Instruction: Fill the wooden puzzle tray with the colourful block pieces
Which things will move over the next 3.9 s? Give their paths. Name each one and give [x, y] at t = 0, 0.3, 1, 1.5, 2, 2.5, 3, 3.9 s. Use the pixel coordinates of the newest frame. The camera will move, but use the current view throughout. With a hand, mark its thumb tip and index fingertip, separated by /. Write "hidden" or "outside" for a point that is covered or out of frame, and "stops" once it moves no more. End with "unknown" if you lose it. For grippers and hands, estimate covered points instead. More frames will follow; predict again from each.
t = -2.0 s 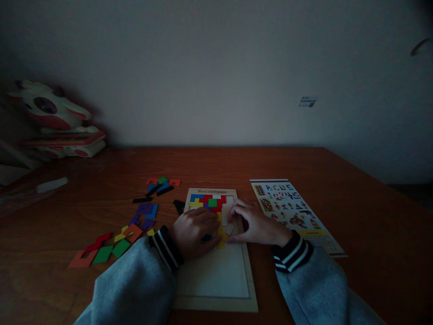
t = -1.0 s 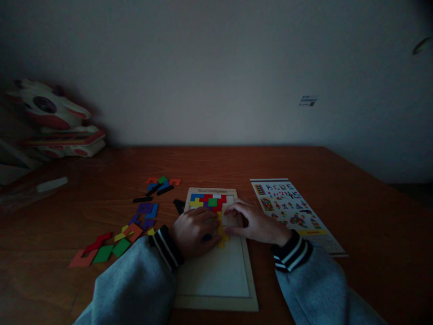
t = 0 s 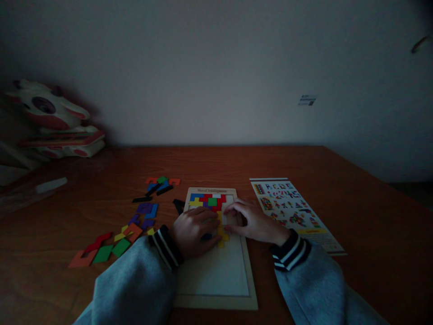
yellow T-shaped block: [223, 237] [223, 237] [223, 237] [223, 237] [227, 237] [229, 238] [231, 241] [229, 235]
left hand: [221, 236]/[222, 225] [221, 236]/[221, 226] [221, 236]/[222, 225] [222, 237]/[222, 225] [225, 238]/[222, 225] [226, 238]/[223, 225] [229, 239]/[223, 227] [229, 243]/[221, 226]
right hand: [225, 230]/[225, 215] [225, 230]/[225, 215] [225, 230]/[225, 215] [226, 226]/[225, 215] [227, 219]/[225, 215] [225, 223]/[225, 216] [227, 237]/[225, 216] [230, 222]/[226, 216]

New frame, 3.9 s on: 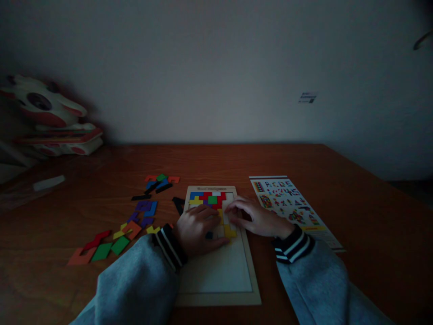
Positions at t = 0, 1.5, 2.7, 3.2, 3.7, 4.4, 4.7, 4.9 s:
left hand: [229, 240]/[222, 224] [230, 242]/[223, 223] [198, 239]/[202, 225] [202, 249]/[206, 241] [209, 257]/[210, 248] [220, 268]/[213, 247] [223, 270]/[215, 247] [223, 271]/[215, 247]
right hand: [230, 220]/[226, 214] [229, 216]/[226, 214] [228, 220]/[226, 214] [228, 220]/[226, 214] [227, 229]/[226, 214] [221, 236]/[224, 205] stops

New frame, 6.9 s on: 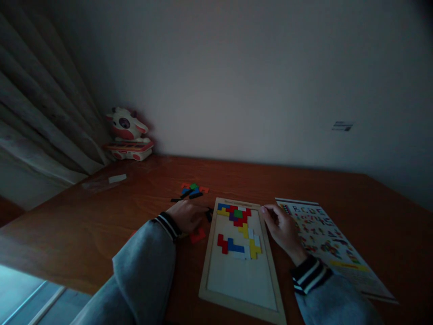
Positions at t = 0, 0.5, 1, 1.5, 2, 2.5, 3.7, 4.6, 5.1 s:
right hand: [263, 209]/[262, 210] [257, 208]/[256, 210] [255, 214]/[252, 215] [255, 212]/[253, 214] [255, 215]/[252, 217] [264, 208]/[262, 211] [274, 203]/[268, 203] [260, 220]/[247, 213] [260, 221]/[245, 214]

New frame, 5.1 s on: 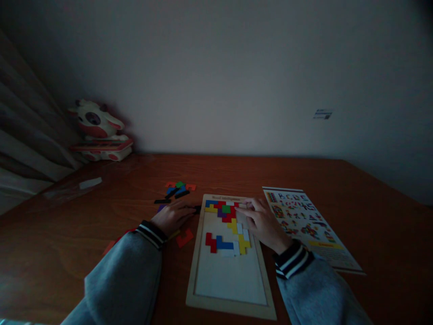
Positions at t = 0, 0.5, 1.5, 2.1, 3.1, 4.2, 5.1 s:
black bar block: [196, 209] [197, 209] [198, 209] [198, 210] [195, 214] [180, 217] [180, 217]
green square block: [181, 184] [181, 184] [181, 184] [181, 184] [181, 184] [180, 185] [173, 192]
blue L-shaped block: [181, 190] [181, 190] [181, 190] [181, 190] [181, 190] [182, 192] [182, 202]
left hand: [190, 213]/[196, 211] [192, 214]/[196, 212] [190, 212]/[197, 210] [191, 213]/[195, 212] [193, 215]/[197, 210] [190, 193]/[187, 186] [176, 199]/[183, 194]
right hand: [248, 215]/[233, 209] [252, 204]/[245, 197] [246, 207]/[241, 202] [246, 208]/[240, 203] [252, 203]/[249, 195] stops

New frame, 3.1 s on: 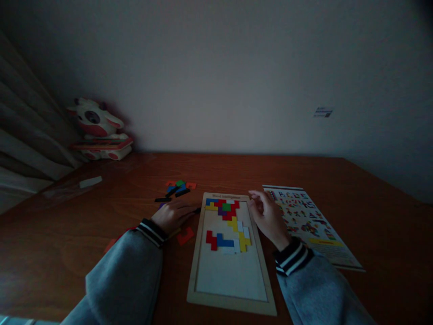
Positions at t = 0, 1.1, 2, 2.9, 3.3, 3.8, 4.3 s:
black bar block: [196, 211] [181, 215] stops
green square block: [181, 182] [180, 183] [174, 190] [187, 193] [224, 216] [245, 204] [243, 205]
green square block: hidden hidden hidden [184, 195] [218, 217] stops
blue L-shaped block: [181, 189] [182, 190] [183, 200] stops
left hand: [193, 213]/[198, 209] [190, 191]/[187, 185] [176, 198]/[183, 192] [193, 196]/[191, 191] [227, 221]/[228, 213] [223, 218]/[223, 212] [223, 219]/[224, 213]
right hand: [253, 201]/[249, 193] [250, 201]/[249, 193] [249, 202]/[248, 194] [248, 202]/[246, 196] [232, 221]/[231, 218] [249, 202]/[246, 200] [245, 205]/[242, 200]

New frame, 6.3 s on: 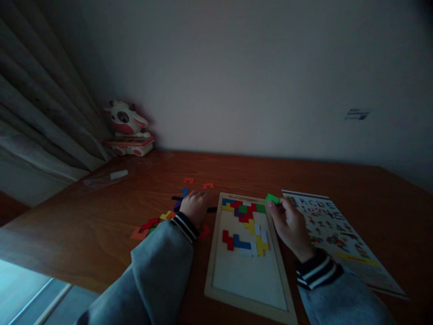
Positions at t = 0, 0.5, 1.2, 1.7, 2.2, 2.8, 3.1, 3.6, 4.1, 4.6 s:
green square block: [273, 200] [274, 199] [275, 207] [276, 205] [276, 203] [279, 211] stops
orange U-shaped block: [208, 185] [208, 185] [208, 185] [208, 185] [208, 185] [208, 185] [208, 185] [213, 193] [221, 197] [257, 210]
left hand: [210, 200]/[211, 200] [202, 200]/[207, 200] [205, 202]/[208, 199] [201, 199]/[205, 198] [205, 195]/[208, 189] [199, 194]/[201, 192] [208, 193]/[211, 188] [209, 195]/[212, 194] [221, 200]/[223, 197] [249, 235]/[256, 226]
right hand: [269, 204]/[272, 211] [271, 203]/[276, 211] [270, 209]/[280, 219] [267, 205]/[269, 203] [275, 205]/[273, 198] [277, 210]/[274, 205] [275, 207]/[275, 202] [273, 203]/[274, 198] [265, 206]/[264, 201] [255, 211]/[249, 209]

